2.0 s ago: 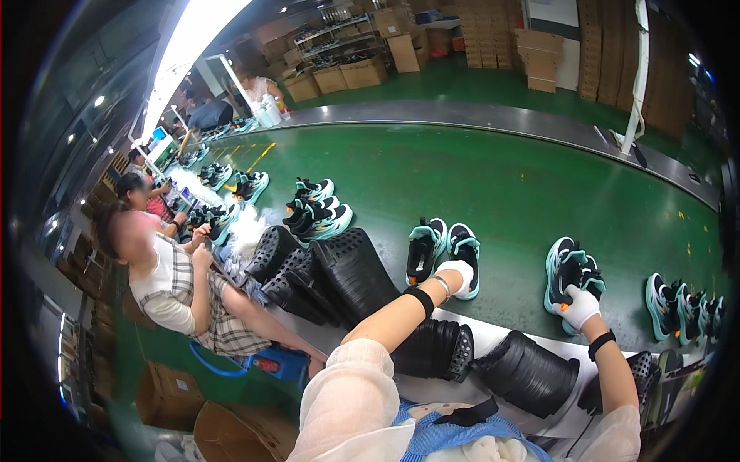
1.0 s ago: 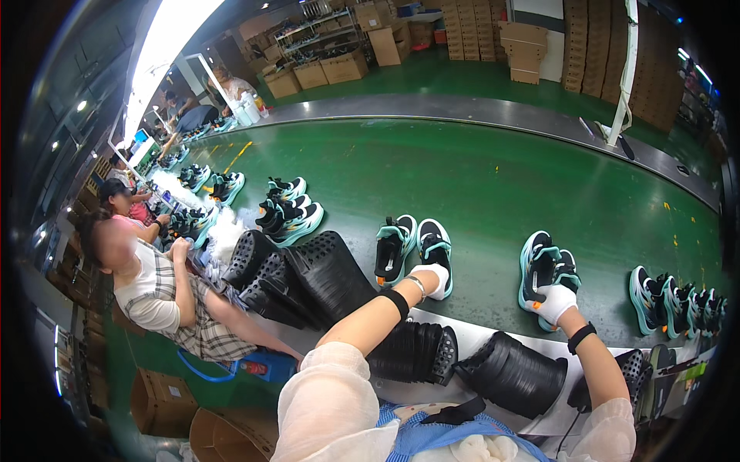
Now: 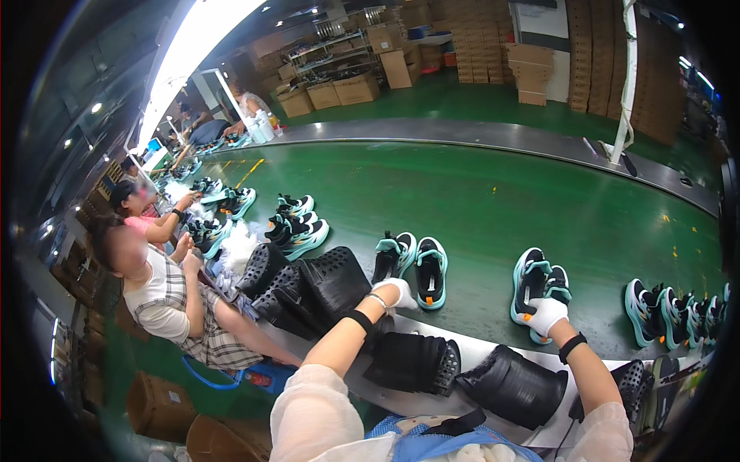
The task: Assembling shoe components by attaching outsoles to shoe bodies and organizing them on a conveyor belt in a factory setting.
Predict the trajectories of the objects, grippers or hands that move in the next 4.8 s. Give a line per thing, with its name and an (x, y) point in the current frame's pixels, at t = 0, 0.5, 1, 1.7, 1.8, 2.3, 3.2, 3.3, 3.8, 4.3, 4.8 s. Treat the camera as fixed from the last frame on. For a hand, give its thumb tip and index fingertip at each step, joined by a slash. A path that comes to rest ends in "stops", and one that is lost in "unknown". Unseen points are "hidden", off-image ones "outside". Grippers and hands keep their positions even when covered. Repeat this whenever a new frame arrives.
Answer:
black and teal sneaker: (393, 260) (389, 254) (397, 259) (457, 269) (458, 271) (452, 268) (434, 268) stops
black and teal sneaker: (431, 273) (431, 273) (429, 267) (484, 261) (483, 261) (465, 258) stops
black and teal sneaker: (530, 283) (523, 281) (517, 281) (511, 277) (510, 278) (498, 277) stops
black and teal sneaker: (554, 298) (547, 296) (542, 297) (535, 292) (534, 294) (532, 293) (521, 297) stops
stack of black perforated shoe inserts: (335, 289) (335, 289) (335, 289) (335, 289) (335, 289) (335, 289) (335, 289) (335, 289) (335, 304) (335, 305) (351, 310)
left hand: (414, 306)/(406, 300) (397, 268)/(388, 262) (412, 270)/(408, 264) (465, 318)/(457, 311) (464, 316)/(456, 311) (468, 314)/(467, 292) (327, 281)/(311, 257) (323, 290)/(312, 267) (305, 316)/(296, 290) (308, 305)/(300, 283) (311, 295)/(302, 264)
right hand: (519, 319)/(529, 308) (514, 314)/(523, 305) (507, 315)/(516, 307) (499, 315)/(509, 308) (497, 315)/(508, 309) (517, 322)/(528, 306) (415, 320)/(421, 304) (398, 324)/(402, 296) (384, 343)/(380, 308) (385, 342)/(382, 306) (395, 340)/(389, 304)

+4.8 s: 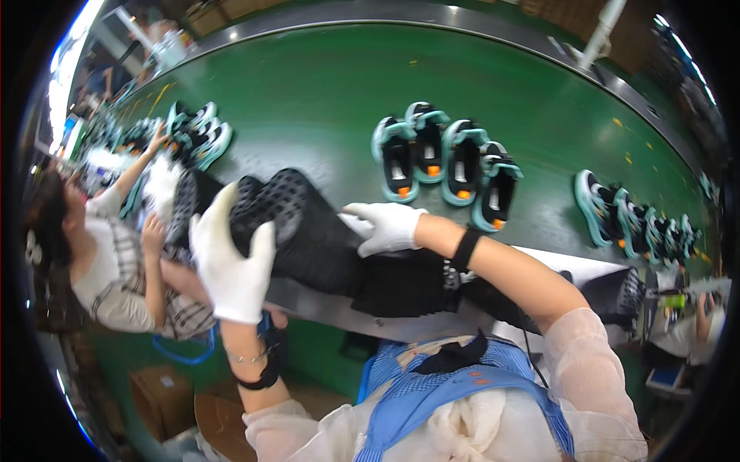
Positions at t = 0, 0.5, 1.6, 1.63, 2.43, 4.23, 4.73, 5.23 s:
black and teal sneaker: (395, 159) (395, 159) (395, 159) (395, 159) (370, 138) (341, 133) stops
black and teal sneaker: (427, 142) (427, 142) (427, 142) (427, 142) (406, 133) (377, 123) stops
black and teal sneaker: (461, 162) (461, 162) (459, 160) (467, 162) (478, 181) (493, 172) (503, 182) (512, 169)
black and teal sneaker: (495, 187) (495, 187) (500, 172) (506, 176) (522, 192) (530, 184) (539, 196) (541, 177)
left hand: (250, 228)/(227, 190) (436, 203)/(436, 153) (510, 210)/(502, 194) (515, 212)/(508, 197) (375, 171)/(366, 166) (524, 220)/(527, 208) (541, 239)/(540, 227) (617, 237)/(606, 205)
right hand: (364, 254)/(344, 210) (502, 272)/(493, 241) (569, 329)/(571, 309) (569, 329)/(570, 308) (575, 328)/(578, 309) unknown

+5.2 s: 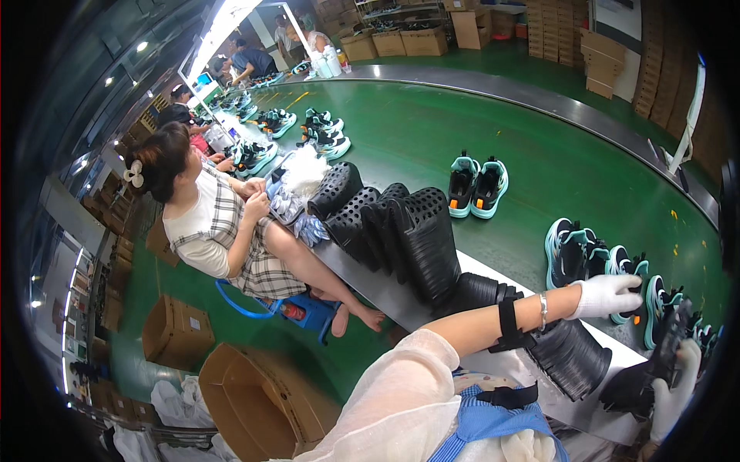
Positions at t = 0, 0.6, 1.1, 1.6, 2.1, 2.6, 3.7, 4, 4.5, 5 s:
black and teal sneaker: (464, 186) (464, 186) (464, 186) (464, 186) (464, 186) (461, 177) (573, 232) (574, 237) (555, 227) (541, 228)
black and teal sneaker: (489, 188) (489, 188) (489, 188) (489, 188) (489, 188) (482, 175) (585, 235) (588, 238) (566, 218) (566, 218)
black perforated shoe insert: (671, 341) (566, 272) (600, 281) (656, 387) (659, 384) (659, 384) (659, 384) (659, 384) hidden hidden
left hand: (636, 302)/(637, 283) (572, 233)/(583, 231) (606, 233)/(613, 231) (548, 223)/(545, 214) (545, 216)/(537, 213) (476, 173)/(467, 169) (568, 241)/(555, 238) (574, 247)/(560, 243) (553, 267)/(544, 267) (552, 277)/(549, 274)
right hand: (665, 389)/(682, 353) (581, 307)/(592, 272) (595, 303)/(619, 263) (648, 404)/(672, 385) (652, 394)/(674, 373) (659, 391)/(671, 370) (632, 389)/(639, 377) (633, 387)/(640, 375) (568, 249)/(568, 248) (556, 238)/(557, 239)

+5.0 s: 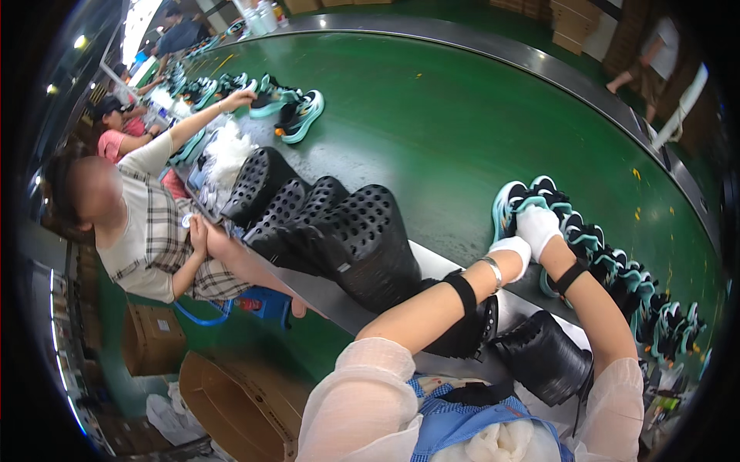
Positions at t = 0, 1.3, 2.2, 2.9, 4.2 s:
black and teal sneaker: (509, 216) (497, 216) (486, 213) (470, 205) (459, 190)
black perforated shoe insert: hidden hidden (606, 330) (610, 354) (628, 373)
left hand: (518, 267)/(515, 261) (518, 259)/(519, 253) (484, 250)/(471, 239) (462, 242)/(452, 229) (468, 206)/(460, 199)
right hand: (525, 222)/(526, 222) (525, 222)/(528, 217) (608, 360)/(602, 366) (608, 380)/(599, 374) (629, 400)/(626, 385)

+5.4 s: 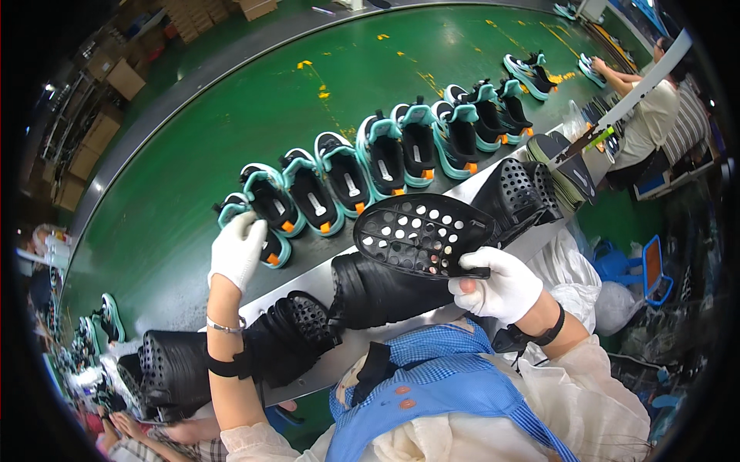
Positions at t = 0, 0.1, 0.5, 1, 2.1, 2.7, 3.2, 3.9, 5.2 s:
black and teal sneaker: (252, 231) (249, 228) (243, 227) (237, 225) (239, 223) (211, 239) stops
black and teal sneaker: (312, 192) (312, 192) (312, 192) (312, 192) (312, 192) (312, 192) (312, 192) (312, 192) (284, 194)
black perforated shoe insert: (423, 236) (415, 242) (249, 257) (254, 223) hidden hidden hidden hidden hidden
black perforated shoe insert: hidden hidden hidden hidden hidden (341, 311) (321, 279) (286, 311) hidden
left hand: (266, 221)/(261, 215) (271, 224)/(274, 215) (202, 218)/(208, 205) (270, 249)/(261, 238) (285, 254)/(275, 253) (268, 261)/(263, 247) (313, 316)/(305, 298) (254, 274)/(260, 268) (333, 231)/(324, 226)
right hand: (469, 256)/(449, 257) (462, 262)/(440, 258) (288, 264)/(262, 229) (265, 221)/(284, 209) (250, 228)/(254, 226) (322, 299)/(333, 290) (329, 279)/(329, 282) (319, 309)/(331, 286) (289, 204)/(295, 202)

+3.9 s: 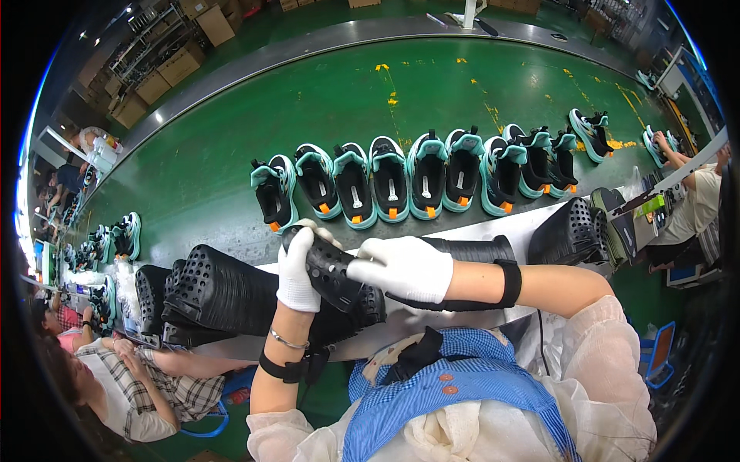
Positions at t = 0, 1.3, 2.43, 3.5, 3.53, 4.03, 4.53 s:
black perforated shoe insert: hidden hidden hidden (540, 259) (540, 259) (519, 259) (540, 243)
left hand: (310, 231)/(315, 229) (382, 223)/(375, 216) (365, 216)/(348, 203) (387, 154)/(380, 145) (398, 156)/(393, 143) (523, 286)/(539, 254) (520, 280)/(536, 251)
right hand: (358, 278)/(372, 265) (351, 186)/(355, 187) (440, 247)/(452, 240) (553, 250)/(553, 244) (554, 252)/(554, 247) (532, 259)/(523, 264) (546, 252)/(544, 251)

